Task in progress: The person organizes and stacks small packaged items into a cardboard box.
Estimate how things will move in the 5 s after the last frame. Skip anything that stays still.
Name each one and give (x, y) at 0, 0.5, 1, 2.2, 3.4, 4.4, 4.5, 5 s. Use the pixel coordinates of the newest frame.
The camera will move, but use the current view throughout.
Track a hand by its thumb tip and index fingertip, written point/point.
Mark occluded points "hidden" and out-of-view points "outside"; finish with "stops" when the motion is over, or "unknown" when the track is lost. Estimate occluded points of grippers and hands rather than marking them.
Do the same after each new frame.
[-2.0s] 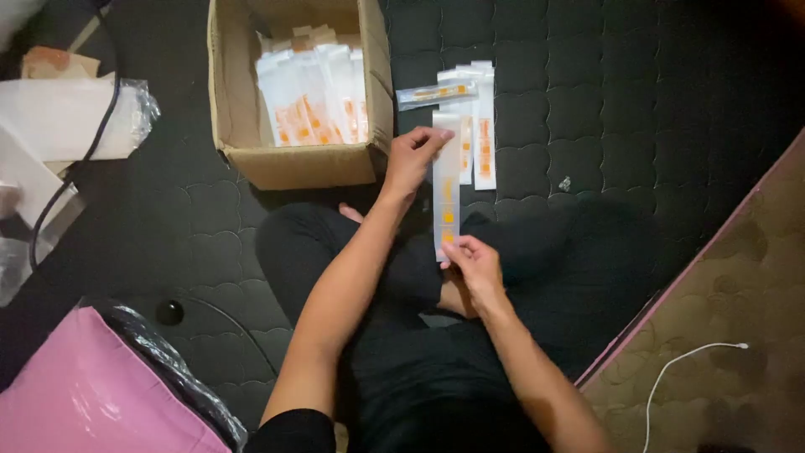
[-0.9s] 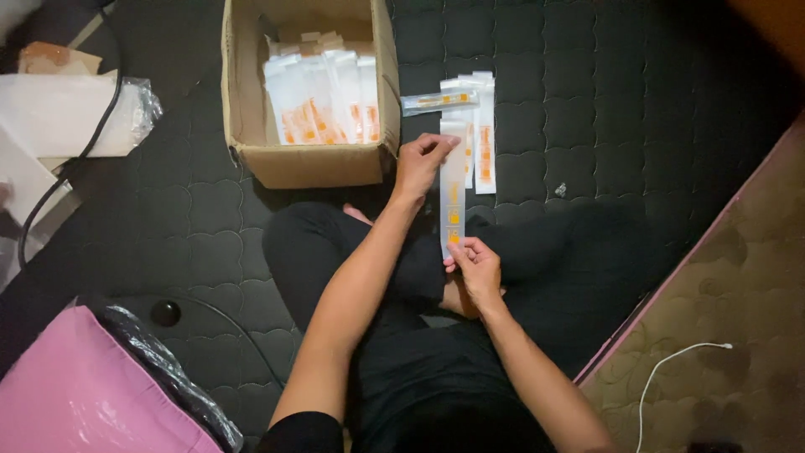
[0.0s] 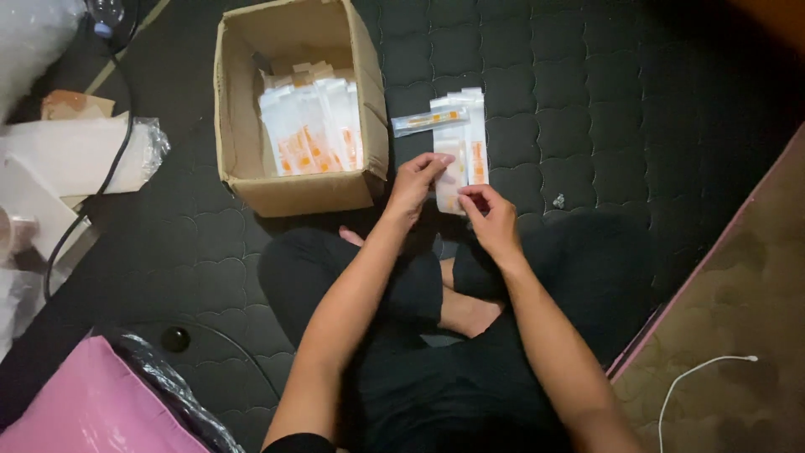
clear plastic sleeve with orange print: (449, 186) (464, 188) (477, 193) (483, 156) stops
clear plastic sleeve with orange print: hidden hidden hidden hidden hidden (263, 77) (248, 93) (422, 162)
narrow filled clear packet with orange print: (430, 121) (430, 121) (431, 121) (435, 133) stops
left hand: (448, 162)/(449, 161) (465, 134)/(464, 141) (416, 134)/(414, 124) (455, 138)/(462, 125) (262, 100)/(266, 94) (280, 94)/(285, 101) (265, 85)/(276, 95) (389, 170)/(393, 168)
right hand: (458, 200)/(459, 192) (472, 191)/(475, 182) (479, 198)/(483, 186) (471, 132)/(473, 126) (321, 133)/(338, 128) (294, 98)/(294, 95) (294, 102)/(285, 101) (436, 202)/(447, 201)

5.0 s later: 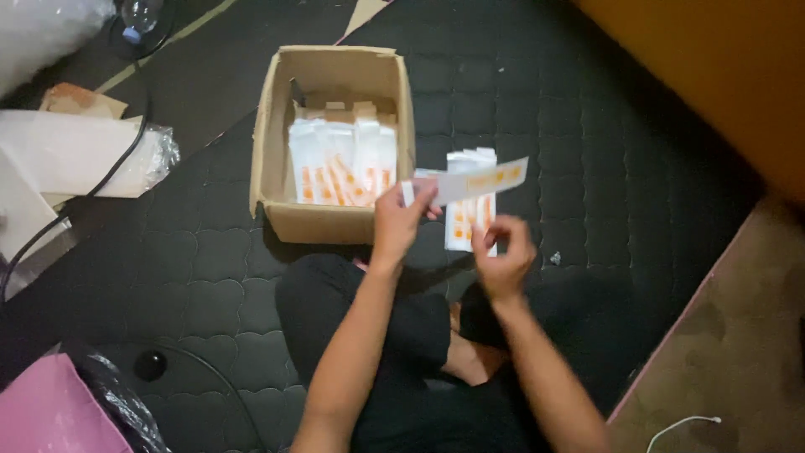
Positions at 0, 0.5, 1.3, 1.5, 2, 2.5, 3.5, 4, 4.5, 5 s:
clear plastic sleeve with orange print: (465, 185) (492, 245) (474, 235) (476, 234) (475, 233) (507, 255) (476, 256) (462, 251) stops
left hand: (433, 188)/(433, 187) (463, 238)/(462, 237) (427, 223)/(424, 228) (433, 227)/(429, 230) (430, 227)/(427, 230) (460, 280)/(462, 276) (479, 195)/(474, 197) (469, 193)/(463, 194) stops
right hand: (475, 225)/(487, 225) (480, 237)/(482, 240) (534, 235)/(536, 236) (534, 233)/(535, 235) (532, 235)/(534, 236) (546, 215)/(547, 219) (464, 256)/(462, 262) (452, 291)/(444, 289) stops

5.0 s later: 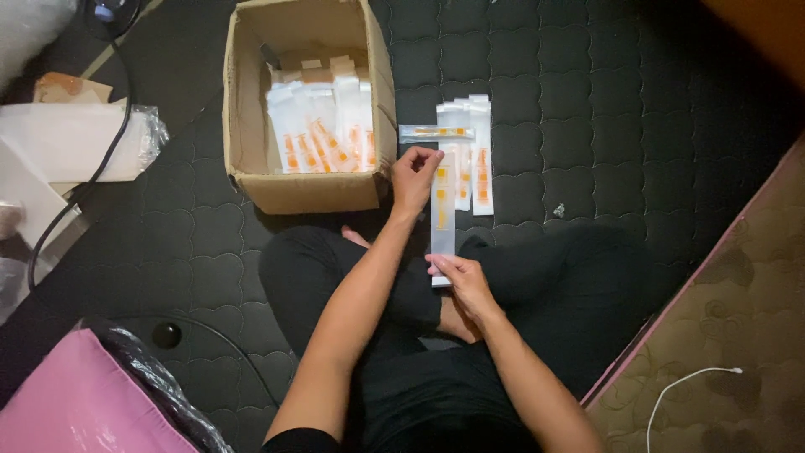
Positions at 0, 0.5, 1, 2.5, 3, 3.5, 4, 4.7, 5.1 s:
clear plastic sleeve with orange print: (443, 216) (444, 219) (486, 216) (471, 189) (469, 189) (470, 190) (487, 192) (455, 201) (448, 206)
left hand: (443, 154)/(439, 156) (444, 155)/(440, 157) (435, 176)/(433, 171) (408, 194)/(411, 197) (405, 197)/(410, 199) (406, 192)/(410, 195) (424, 216)/(426, 212) (461, 176)/(445, 184) (449, 148)/(439, 159)
right hand: (438, 258)/(432, 253) (437, 260)/(432, 256) (512, 238)/(515, 229) (526, 182)/(529, 190) (525, 181)/(527, 188) (524, 182)/(526, 188) (523, 185)/(528, 185) (452, 216)/(456, 215) (447, 265)/(449, 258)

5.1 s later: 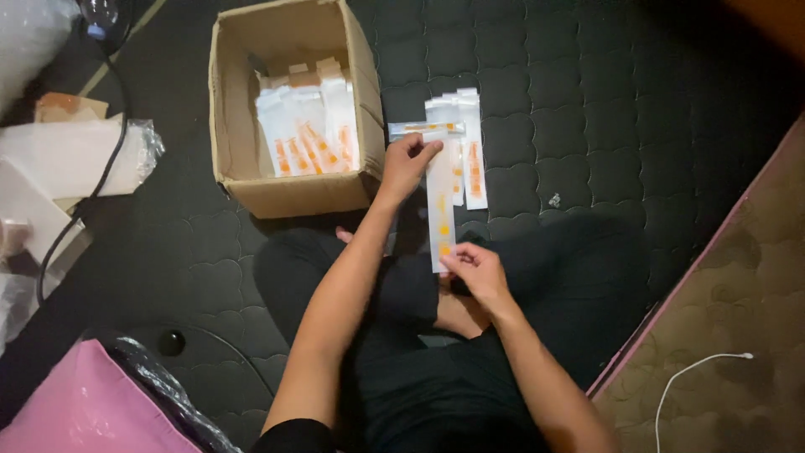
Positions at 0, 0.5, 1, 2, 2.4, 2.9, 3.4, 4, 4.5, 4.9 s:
clear plastic sleeve with orange print: (440, 203) (440, 196) (442, 183) (442, 208) (441, 208) (444, 205) (443, 198) (432, 210) stops
left hand: (439, 144)/(429, 156) (437, 143)/(434, 152) (450, 164)/(439, 174) (442, 155)/(435, 162) (441, 152)/(436, 161) (445, 179)/(437, 163) (443, 168)/(443, 166) (433, 145)/(432, 149) stops
right hand: (442, 262)/(443, 256) (446, 264)/(445, 263) (442, 180)/(451, 172) (448, 270)/(453, 262) (447, 269)/(452, 261) (458, 249)/(457, 239) (449, 172)/(448, 164) (433, 229)/(436, 222) (438, 264)/(440, 255) (438, 263)/(440, 255)

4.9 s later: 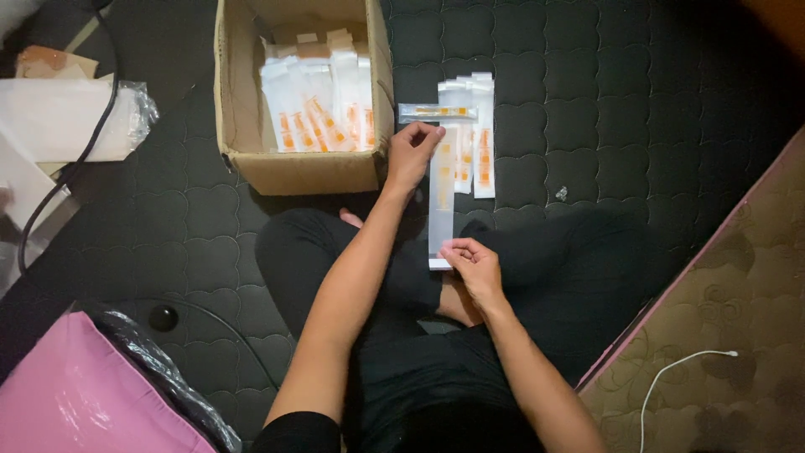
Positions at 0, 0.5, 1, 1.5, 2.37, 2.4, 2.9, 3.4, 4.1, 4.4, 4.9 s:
clear plastic sleeve with orange print: (441, 198) (451, 198) (489, 185) (471, 188) (474, 176) (474, 177) (474, 177) (473, 176) (457, 206) (456, 193) (451, 185)
left hand: (443, 131)/(442, 136) (445, 134)/(443, 132) (417, 178)/(418, 176) (423, 185)/(425, 187) (407, 176)/(410, 178) (407, 176)/(410, 178) (407, 177)/(410, 179) (406, 179)/(410, 180) (453, 182)/(450, 177) (453, 150)/(447, 158) (442, 121)/(439, 128)
right hand: (443, 251)/(445, 243) (464, 251)/(465, 244) (556, 193)/(542, 190) (452, 181)/(453, 187) (523, 170)/(527, 172) (523, 170)/(527, 172) (523, 170)/(528, 172) (522, 170)/(527, 171) (452, 187)/(456, 183) (449, 189)/(452, 189) (455, 249)/(453, 248)

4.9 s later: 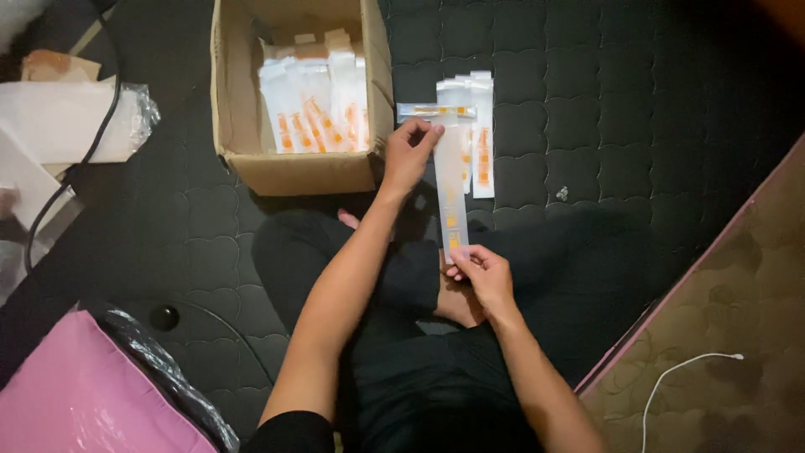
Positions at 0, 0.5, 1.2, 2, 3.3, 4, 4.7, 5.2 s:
clear plastic sleeve with orange print: (450, 191) (450, 192) (450, 193) (447, 191) (446, 196) (446, 198) (449, 163) (459, 175)
left hand: (440, 128)/(437, 134) (439, 132)/(436, 138) (438, 133)/(436, 139) (454, 153)/(444, 138) (447, 139)/(440, 151) (448, 141)/(440, 153) (456, 134)/(447, 141) (436, 126)/(436, 99)
right hand: (454, 255)/(453, 254) (454, 258)/(452, 255) (455, 257)/(454, 248) (449, 174)/(450, 169) (445, 256)/(447, 249) (444, 259)/(447, 251) (449, 186)/(452, 170) (467, 177)/(472, 150)

